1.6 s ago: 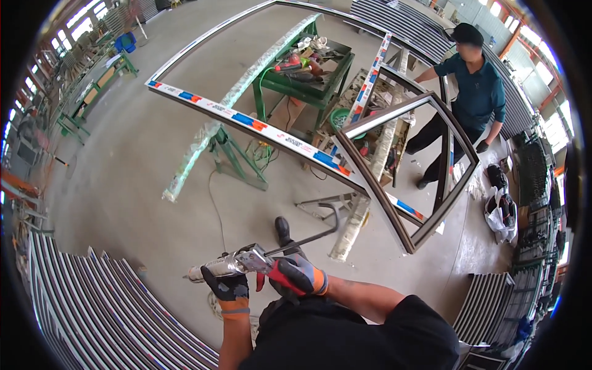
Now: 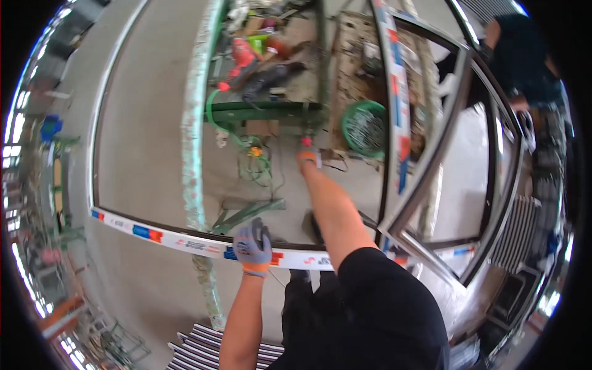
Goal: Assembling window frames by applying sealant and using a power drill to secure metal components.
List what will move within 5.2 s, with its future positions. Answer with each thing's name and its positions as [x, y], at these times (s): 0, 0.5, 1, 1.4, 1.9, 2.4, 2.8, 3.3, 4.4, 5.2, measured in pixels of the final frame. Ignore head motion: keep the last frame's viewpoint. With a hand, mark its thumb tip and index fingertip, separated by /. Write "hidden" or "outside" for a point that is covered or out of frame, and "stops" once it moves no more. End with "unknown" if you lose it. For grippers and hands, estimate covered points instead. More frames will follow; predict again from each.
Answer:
caulking gun with red handle: [306, 139] [324, 145] stops
small brown aluminium window frame: [458, 176] [470, 177] [455, 153] [462, 138] [474, 86] [499, 145] [459, 141] [433, 132] [425, 135] [431, 136]
left hand: [263, 234]/[253, 223] [258, 210]/[255, 200] [266, 225]/[260, 216] [401, 274]/[404, 269] [458, 302]/[467, 263] [487, 287]/[506, 271] [455, 267]/[466, 246] [452, 247]/[458, 228] [413, 225]/[404, 215] [424, 214]/[412, 213]
right hand: [296, 151]/[300, 151] [388, 259]/[410, 241] [432, 261]/[435, 257] [439, 277]/[444, 271] [471, 304]/[478, 296] [468, 290]/[485, 264] [493, 281]/[510, 275] [479, 231]/[476, 234] [467, 224]/[466, 219] [473, 220]/[469, 224]

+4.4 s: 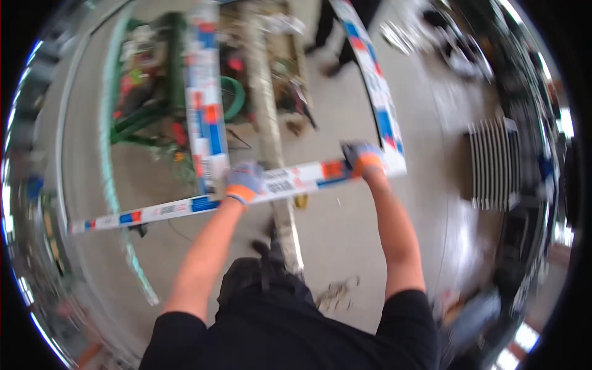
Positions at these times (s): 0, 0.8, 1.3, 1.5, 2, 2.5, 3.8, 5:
small brown aluminium window frame: [291, 92] [297, 95] [271, 89] [273, 95] [277, 96] [284, 112] [290, 109] [267, 104]
yellow-faced mallet: [303, 106] [303, 106] [303, 106] [303, 106] [305, 82] [370, 190] [380, 199] [234, 181]
left hand: [261, 175]/[252, 169] [262, 159]/[255, 164] [280, 169]/[272, 170] [284, 171]/[276, 173] [294, 164]/[288, 167] [296, 155]/[289, 159] [274, 160]/[265, 160] [280, 165]/[276, 168]
right hand: [347, 153]/[346, 149] [343, 144]/[348, 152] [320, 141]/[328, 145] [306, 126]/[314, 124] [315, 92]/[320, 96] [364, 204]/[360, 201] [375, 209]/[367, 211] [257, 161]/[261, 155]

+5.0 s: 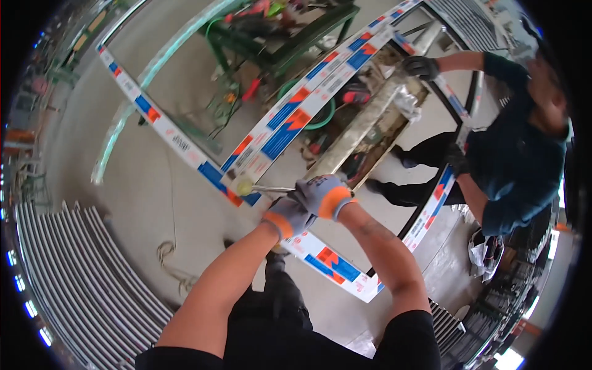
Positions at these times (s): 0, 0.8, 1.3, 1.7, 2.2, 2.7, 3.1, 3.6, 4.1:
small brown aluminium window frame: [356, 162] [367, 160] [379, 155] [387, 158] [375, 159] [364, 163] [365, 165] [364, 162] [360, 159]
yellow-faced mallet: [268, 189] [372, 97] [377, 207] [444, 215] [440, 206] [350, 277] [383, 195] [381, 143] [382, 152]
left hand: [310, 213]/[304, 210] [314, 224]/[307, 217] [311, 213]/[303, 207] [301, 213]/[296, 201] [300, 217]/[295, 207] [309, 218]/[302, 211] [306, 219]/[300, 213] [303, 223]/[297, 216] [305, 225]/[299, 217]
right hand: [301, 195]/[307, 192] [374, 112]/[374, 118] [373, 225]/[367, 228] [437, 228]/[430, 233] [436, 222]/[431, 227] [361, 281]/[366, 277] [378, 215]/[372, 223] [372, 150]/[380, 143] [330, 161]/[335, 154]

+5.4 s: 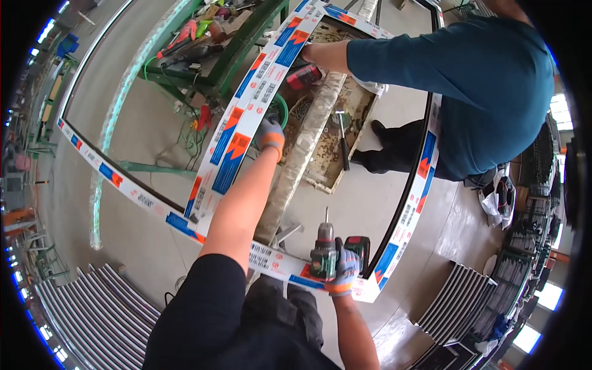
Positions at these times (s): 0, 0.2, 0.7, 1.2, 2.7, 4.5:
green cordless drill: [331, 256] [338, 261] [335, 260] [337, 253] [329, 342] [354, 191]
left hand: [273, 120]/[266, 114] [281, 122]/[274, 118] [276, 124]/[276, 122] [297, 123]/[291, 115] [258, 331]/[266, 327] [241, 231]/[237, 225]
right hand: [322, 261]/[338, 240] [330, 268]/[346, 248] [330, 268]/[342, 247] [328, 258]/[346, 238] [322, 344]/[315, 333] [354, 198]/[348, 189]

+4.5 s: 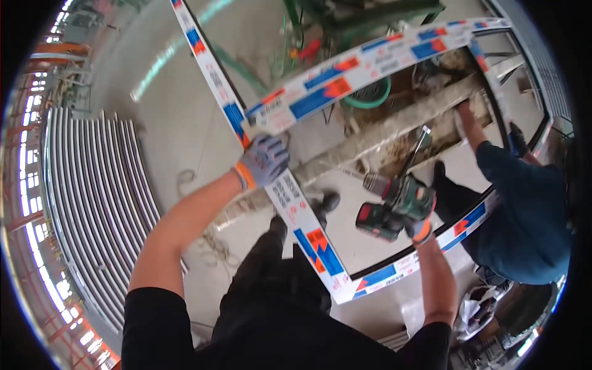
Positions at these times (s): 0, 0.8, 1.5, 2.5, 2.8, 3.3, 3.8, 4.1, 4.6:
green cordless drill: [398, 199] [385, 208] [367, 206] [376, 210] [375, 209] [373, 210] [367, 212] [372, 214] [364, 215]
small metal screw: [346, 171] [321, 216] [312, 224] [318, 233] [319, 231] [320, 231] [318, 231] [321, 236] hidden
left hand: [280, 164]/[281, 156] [299, 196]/[294, 187] [294, 194]/[291, 188] [297, 198]/[293, 192] [297, 198]/[293, 193] [298, 199]/[293, 193] stops
right hand: [393, 205]/[395, 194] [383, 225]/[380, 196] [371, 222]/[359, 200] [375, 221]/[366, 211] [375, 221]/[368, 212] [373, 221]/[361, 210] [368, 226]/[358, 213] [373, 229]/[358, 214] [366, 224]/[354, 214]

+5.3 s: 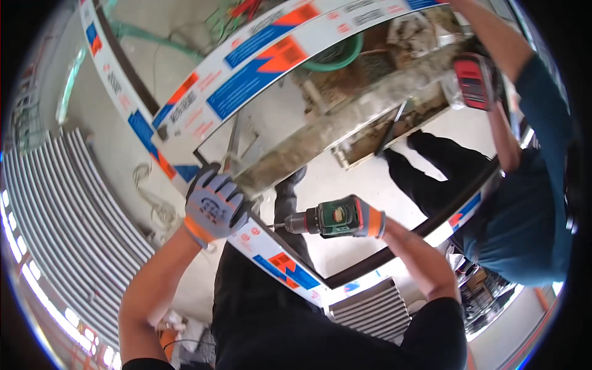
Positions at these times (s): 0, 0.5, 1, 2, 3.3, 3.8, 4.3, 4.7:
green cordless drill: [330, 218] [326, 259] [313, 274] [320, 276] [336, 272] [360, 273] [305, 204] [295, 177]
small metal screw: hidden hidden hidden hidden [313, 210] [368, 181] [291, 115] [265, 99]
left hand: [244, 209]/[234, 204] [328, 93]/[323, 80] [365, 68]/[369, 65] [379, 68]/[372, 65] [316, 200]/[317, 187] [313, 223]/[328, 201] [309, 45]/outside [304, 49]/[336, 1]
right hand: [331, 238]/[321, 221] [312, 258]/[322, 257] [301, 264]/[322, 257] [320, 267]/[327, 263] [314, 268]/[326, 248] [325, 261]/[333, 253] [303, 208]/[292, 183] [294, 185]/[278, 164]

